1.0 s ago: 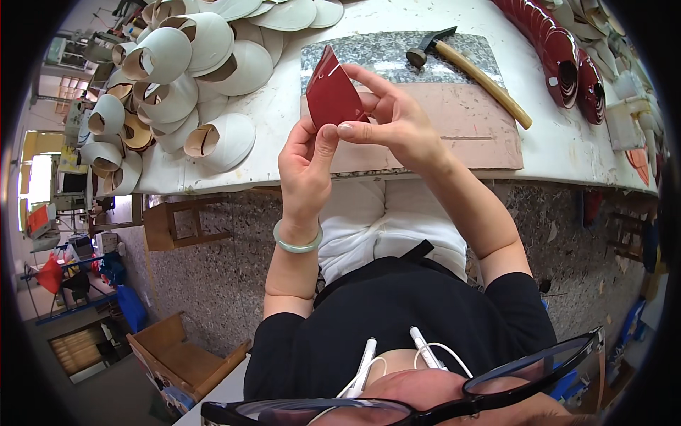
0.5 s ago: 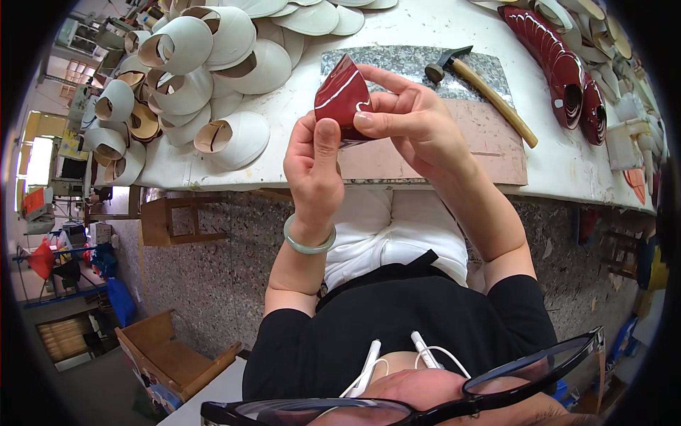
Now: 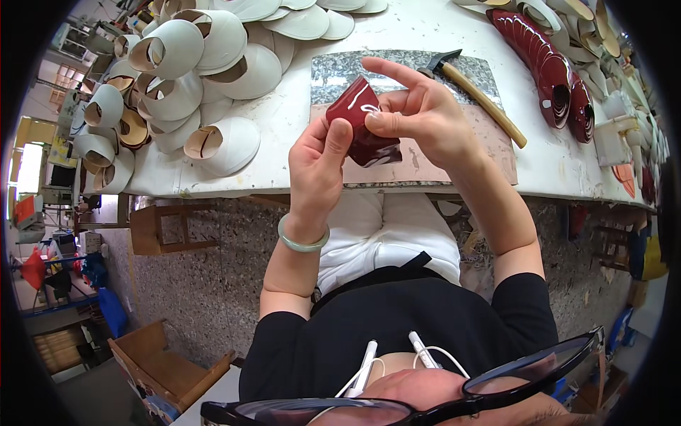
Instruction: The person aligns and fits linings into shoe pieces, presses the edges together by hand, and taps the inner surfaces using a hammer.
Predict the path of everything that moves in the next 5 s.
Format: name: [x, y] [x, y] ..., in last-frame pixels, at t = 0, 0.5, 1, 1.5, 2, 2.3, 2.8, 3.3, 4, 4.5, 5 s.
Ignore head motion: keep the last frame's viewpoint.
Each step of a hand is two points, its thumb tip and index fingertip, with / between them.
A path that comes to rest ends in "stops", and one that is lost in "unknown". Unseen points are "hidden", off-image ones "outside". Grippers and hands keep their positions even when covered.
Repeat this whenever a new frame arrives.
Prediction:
glossy red shoe upper with beige lining: [360, 119] [365, 102] [375, 124] [371, 110] [378, 102] [387, 102] [390, 104] [420, 73] [405, 134] [404, 126] [408, 131]
left hand: [338, 124]/[359, 109] [356, 127]/[367, 121] [352, 134]/[374, 125] [372, 122]/[378, 128] [381, 130]/[378, 109] [387, 129]/[386, 116] [386, 119]/[382, 104] [372, 111]/[369, 90] [355, 144]/[352, 115] [354, 148]/[355, 115] [358, 147]/[360, 111]
right hand: [372, 121]/[363, 68] [372, 129]/[370, 72] [390, 131]/[383, 74] [384, 147]/[373, 110] [392, 111]/[377, 99] [408, 101]/[385, 92] [424, 105]/[393, 92] [396, 120]/[396, 87] [360, 161]/[365, 158] [375, 143]/[382, 141] [385, 154]/[388, 150]

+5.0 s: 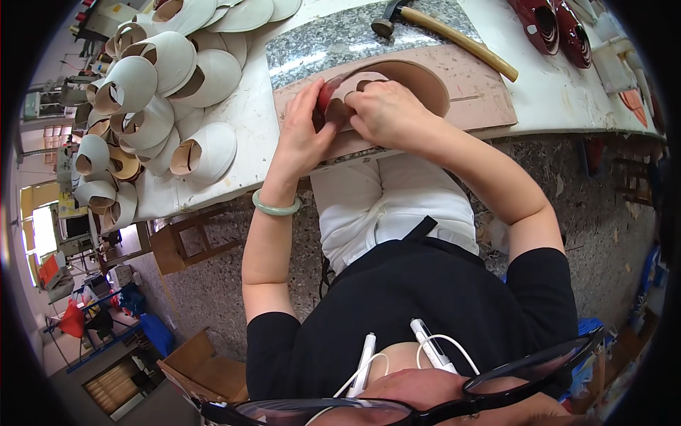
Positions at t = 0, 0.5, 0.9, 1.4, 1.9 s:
glossy red shoe upper with beige lining: [378, 87] [378, 83] [374, 89] [370, 101] [335, 65]
left hand: [330, 118]/[322, 80] [342, 119]/[323, 77] [344, 123]/[325, 80] [314, 107]/[313, 91] [290, 100]/[313, 88]
right hand: [358, 117]/[361, 113] [362, 116]/[361, 108] [367, 95]/[365, 88] [361, 135]/[348, 123] [322, 118]/[313, 94]

